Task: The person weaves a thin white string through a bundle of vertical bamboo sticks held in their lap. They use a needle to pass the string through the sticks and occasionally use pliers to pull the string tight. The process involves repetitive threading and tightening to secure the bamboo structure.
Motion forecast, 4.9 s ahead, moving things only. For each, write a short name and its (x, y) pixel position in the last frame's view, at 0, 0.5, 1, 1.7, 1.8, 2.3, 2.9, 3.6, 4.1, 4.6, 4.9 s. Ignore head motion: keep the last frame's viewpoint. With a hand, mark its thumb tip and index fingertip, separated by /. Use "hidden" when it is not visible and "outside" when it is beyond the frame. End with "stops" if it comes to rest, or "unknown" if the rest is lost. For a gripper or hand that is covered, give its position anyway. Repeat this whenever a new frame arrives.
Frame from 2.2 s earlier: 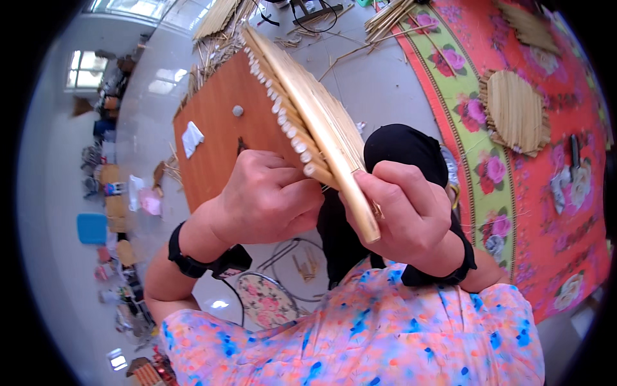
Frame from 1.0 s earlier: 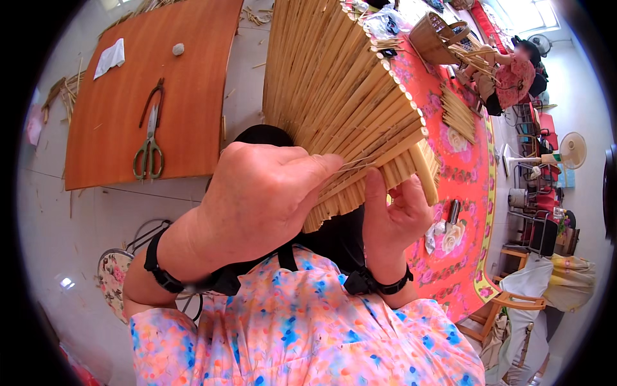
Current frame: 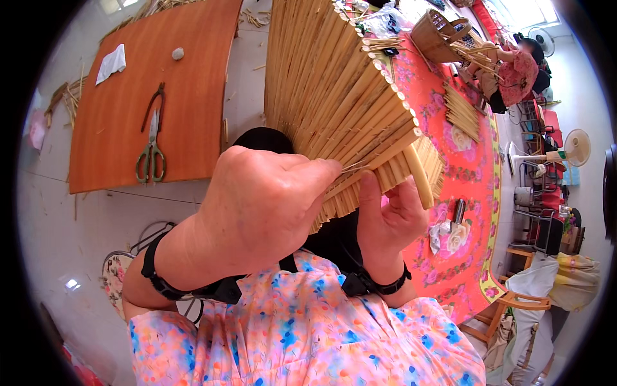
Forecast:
bamboo stick panel: (330, 101) (353, 105) (350, 95) (342, 88) (341, 88) (333, 89) (344, 95) (343, 92) (355, 94) (327, 118) (284, 78)
thin white string: (355, 164) (321, 172) hidden hidden hidden hidden hidden hidden hidden hidden hidden
left hand: (314, 181)/(329, 167) (309, 172)/(327, 159) (275, 175)/(284, 161) (300, 178)/(287, 147) (292, 178)/(280, 148) (298, 173)/(278, 154) (281, 172)/(276, 158) (321, 160)/(310, 133) (309, 41)/(256, 3) (277, 55)/outside (155, 107)/(133, 35)
right hand: (358, 174)/(381, 157) (345, 181)/(372, 149) (324, 185)/(362, 128) (325, 188)/(366, 128) (322, 188)/(365, 127) (314, 194)/(357, 130) (321, 188)/(362, 132) (320, 187)/(357, 133) (314, 184)/(356, 133) (280, 184)/(295, 144) (321, 186)/(321, 172)

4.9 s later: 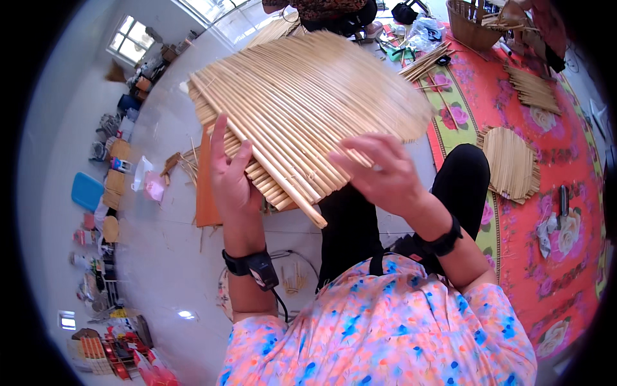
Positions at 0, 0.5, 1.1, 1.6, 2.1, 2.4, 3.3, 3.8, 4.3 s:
bamboo stick panel: (308, 114) (335, 133) (435, 108) (400, 144) (365, 148) (363, 152) (355, 154) (367, 144) (367, 160)
thin white string: hidden (379, 199) (430, 196) (426, 214) (396, 228) (427, 225) (430, 154) (420, 191) (424, 198)
left hand: (251, 142)/(230, 113) (297, 159)/(271, 138) (413, 159)/(402, 153) (419, 186)/(424, 189) (432, 262)/(444, 248) (452, 288)/(457, 273) (299, 178)/(300, 169) (391, 222)/(364, 174) (389, 213)/(371, 181)
right hand: (355, 170)/(337, 154) (377, 161)/(371, 170) (467, 115)/(465, 124) (435, 108)/(446, 118) (365, 116)/(387, 126) (356, 120)/(385, 135) (508, 153)/(496, 159) (464, 178)/(466, 189) (435, 206)/(439, 181)

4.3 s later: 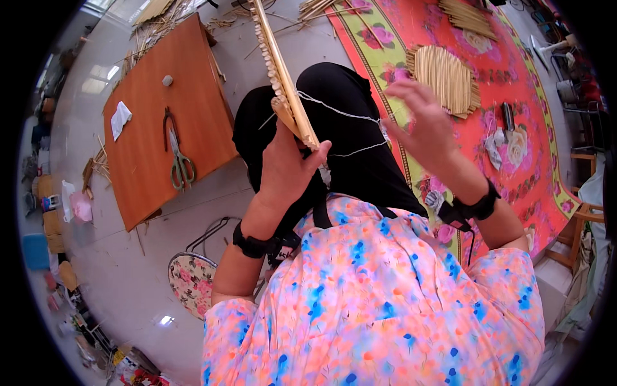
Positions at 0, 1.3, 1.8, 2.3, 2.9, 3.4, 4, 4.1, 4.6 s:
bamboo stick panel: (286, 87) (259, 54) (269, 40) (288, 36) (269, 58) (260, 65) (254, 63) stops
thin white string: (371, 120) (413, 56) (435, 105) (411, 150) (314, 276) (306, 278) (315, 243) (311, 243) (316, 184)
left hand: (327, 146)/(295, 113) (258, 70)/(246, 62) (259, 53)/(245, 49) (282, 35)/(266, 31) (278, 38)/(260, 37) (278, 50)/(255, 42) (306, 149)/(308, 141) (303, 149)/(303, 142) (296, 164)/(300, 155)
right hand: (384, 127)/(386, 97) (522, 27)/(511, 16) (575, 152)/(571, 154) (526, 256)/(524, 260) (402, 335)/(373, 332) (379, 368)/(357, 357) (388, 353)/(374, 345) (390, 347)/(377, 338) (422, 318)/(423, 302)

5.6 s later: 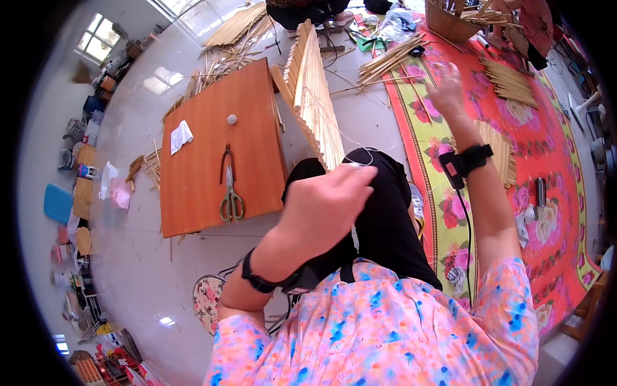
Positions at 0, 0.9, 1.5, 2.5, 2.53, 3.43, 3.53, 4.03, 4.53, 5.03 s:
bamboo stick panel: (310, 96) (316, 107) (328, 137) (330, 126) (330, 127) (331, 124) (333, 123) (330, 118) (333, 118) (341, 131)
metal needle: hidden (372, 159) (372, 159) (372, 159) (372, 159) (361, 153) (360, 154) (351, 155) (341, 157) (310, 184)
dark metal pliers: (227, 161) (227, 161) (227, 161) (236, 146) (236, 143) (354, 176) (353, 174) (361, 161) (347, 169) (295, 206)
left hand: (358, 187)/(364, 165) (364, 180)/(340, 142) (266, 167)/(257, 155) (239, 152)/(235, 153) (239, 151)/(235, 152) (364, 200)/(355, 193) (366, 197)/(357, 188) (377, 190)/(363, 180) (360, 194)/(344, 192) (301, 242)/(284, 235)
right hand: (428, 80)/(437, 62) (331, 126)/(347, 112) (385, 139)/(400, 150) (390, 151)/(398, 150) (389, 149)/(396, 147) (375, 148)/(386, 152) (376, 145)/(386, 144) (374, 149)/(388, 157) (369, 144)/(388, 157) (315, 195)/(315, 173)

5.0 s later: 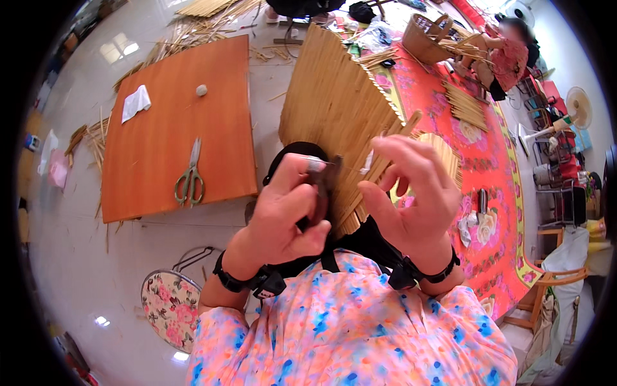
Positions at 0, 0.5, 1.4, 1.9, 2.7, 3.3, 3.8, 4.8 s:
bamboo stick panel: (342, 121) (342, 121) (342, 121) (342, 121) (347, 121) (362, 118) (362, 113) (376, 112)
metal needle: (367, 162) (338, 175) (250, 158) (208, 151) hidden hidden hidden hidden
thin white string: hidden (379, 150) (377, 157) (298, 147) (372, 134) (210, 156) (362, 137) (228, 163)
dark metal pliers: (325, 185) (231, 149) (233, 154) stops
left hand: (329, 224)/(305, 217) (237, 160)/(231, 156) (355, 194)/(363, 175) (192, 146)/(198, 144) (355, 137)/(353, 125) (103, 197)/(104, 197) (339, 143)/(326, 120) (214, 150)/(202, 123)
right hand: (366, 174)/(382, 152) (363, 181)/(367, 175) (362, 184)/(370, 174) (416, 166)/(422, 161) (368, 145)/(366, 127) (372, 144)/(368, 135) (378, 145)/(374, 128) (385, 162)/(385, 141)

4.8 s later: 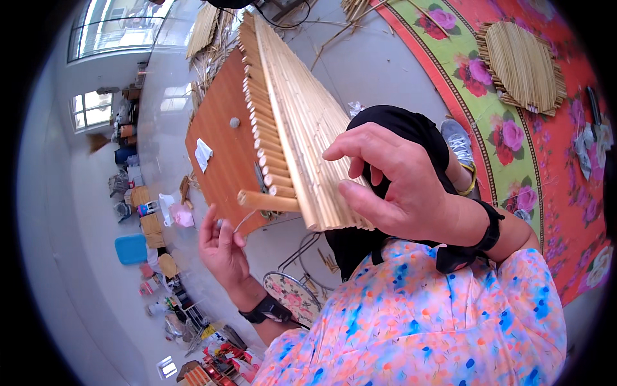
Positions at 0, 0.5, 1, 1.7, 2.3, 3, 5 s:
bamboo stick panel: (294, 130) (293, 132) (294, 121) (281, 135) (306, 135) (314, 121) (310, 126)
metal needle: hidden hidden hidden hidden (223, 235) (299, 193) (294, 199)
thin white string: (245, 219) (237, 208) (225, 191) (244, 205) (259, 215) (299, 188) (292, 192)
left hand: (225, 223)/(211, 205) (286, 194)/(284, 175) (230, 200)/(256, 207) (238, 207)/(251, 209) (207, 225)/(214, 219) (295, 201)/(292, 197) (292, 204)/(287, 196)
right hand: (348, 186)/(333, 156) (324, 240)/(316, 184) (315, 215)/(305, 177) (318, 208)/(301, 173) (351, 184)/(344, 145) (358, 186)/(376, 166) (351, 186)/(366, 179)

